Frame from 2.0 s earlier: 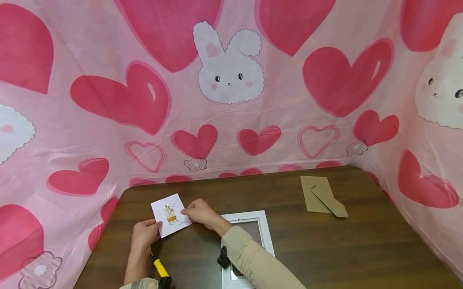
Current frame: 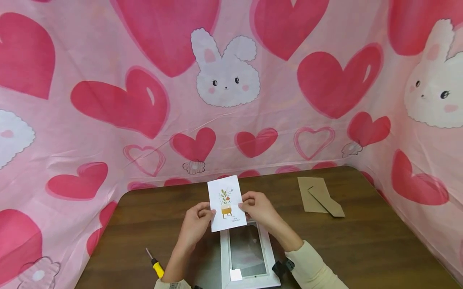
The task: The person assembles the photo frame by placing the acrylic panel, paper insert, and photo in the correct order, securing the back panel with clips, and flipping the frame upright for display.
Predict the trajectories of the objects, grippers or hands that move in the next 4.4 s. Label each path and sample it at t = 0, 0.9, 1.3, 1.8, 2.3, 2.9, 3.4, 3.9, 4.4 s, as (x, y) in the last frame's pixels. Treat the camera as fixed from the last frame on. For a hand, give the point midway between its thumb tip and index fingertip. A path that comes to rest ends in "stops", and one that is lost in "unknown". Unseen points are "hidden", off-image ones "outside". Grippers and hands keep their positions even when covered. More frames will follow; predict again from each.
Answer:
white photo card with plant print: (226, 203) (235, 203) (238, 207) (240, 209) (244, 216) (243, 225) (244, 235) (245, 243) (246, 247)
left hand: (214, 209) (241, 212) (235, 212) (232, 212) (228, 209) (228, 213) (228, 222) (228, 231) (229, 235)
right hand: (238, 206) (235, 217) (241, 214) (254, 202) (254, 205) (254, 217) (255, 226) (255, 218) (254, 222)

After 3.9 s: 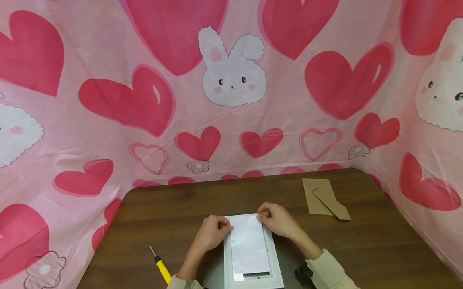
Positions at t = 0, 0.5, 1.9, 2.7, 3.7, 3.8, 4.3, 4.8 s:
white photo card with plant print: (249, 243) (250, 247) (250, 250) (250, 250) (250, 250) (250, 250) (239, 234) (239, 234)
left hand: (232, 231) (232, 235) (234, 232) (234, 236) (234, 231) (235, 228) (247, 213) (258, 201)
right hand: (259, 219) (258, 222) (256, 229) (257, 235) (257, 233) (257, 231) (264, 223) (283, 213)

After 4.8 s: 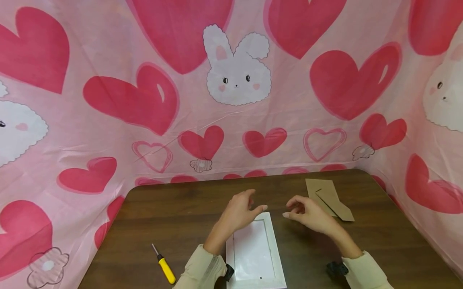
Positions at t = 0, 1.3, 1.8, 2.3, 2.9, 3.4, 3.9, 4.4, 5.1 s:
brown cardboard back panel with stand: (326, 198) (326, 198) (324, 197) (325, 198) (325, 198) (322, 199) (311, 195) (296, 193) (271, 200)
left hand: (261, 201) (299, 194) (305, 197) (311, 196) (312, 197) (313, 206) (300, 202) (284, 199) (256, 208)
right hand: (287, 213) (337, 196) (343, 195) (344, 196) (342, 198) (335, 206) (324, 198) (307, 196) (283, 206)

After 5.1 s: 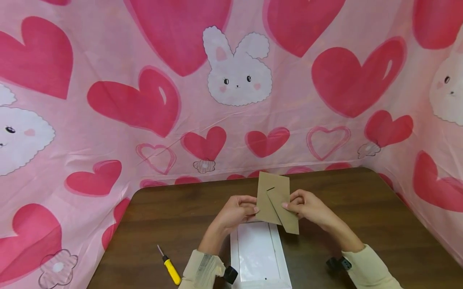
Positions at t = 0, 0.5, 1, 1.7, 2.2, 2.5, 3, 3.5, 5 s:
brown cardboard back panel with stand: (274, 200) (263, 206) (259, 220) (258, 242) (256, 247) stops
left hand: (259, 208) (248, 217) (245, 231) (243, 258) (243, 263) (244, 263) (249, 261) (264, 259) (256, 265)
right hand: (286, 205) (277, 208) (272, 207) (264, 221) (262, 225) (261, 226) (261, 227) (262, 228) (265, 235)

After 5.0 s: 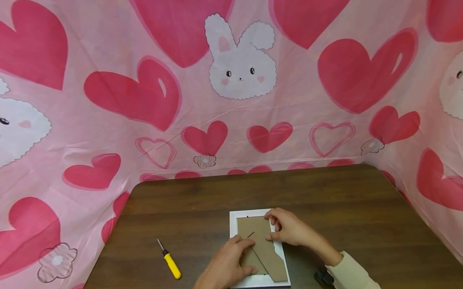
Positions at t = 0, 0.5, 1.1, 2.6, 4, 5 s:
brown cardboard back panel with stand: (256, 246) (256, 245) (256, 240) (254, 228) stops
white picture frame: (258, 246) (257, 246) (257, 241) (254, 229) stops
yellow-handled screwdriver: (169, 258) (169, 258) (169, 258) (169, 258) (169, 258) (196, 244)
left hand: (257, 262) (237, 253) (238, 245) (230, 235) (163, 256) (192, 234)
right hand: (266, 232) (274, 241) (273, 235) (272, 225) (271, 225) (272, 216)

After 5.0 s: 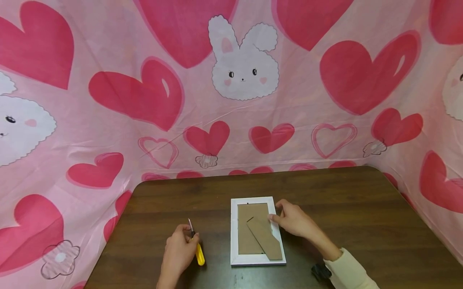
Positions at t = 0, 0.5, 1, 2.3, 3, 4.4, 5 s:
yellow-handled screwdriver: (197, 243) (229, 232) (251, 227) (276, 206) (267, 201) (254, 203) (253, 205)
left hand: (193, 234) (227, 223) (249, 219) (237, 218) stops
right hand: (273, 216) (261, 220) (248, 235) (268, 210) (258, 204) (255, 207) (255, 208)

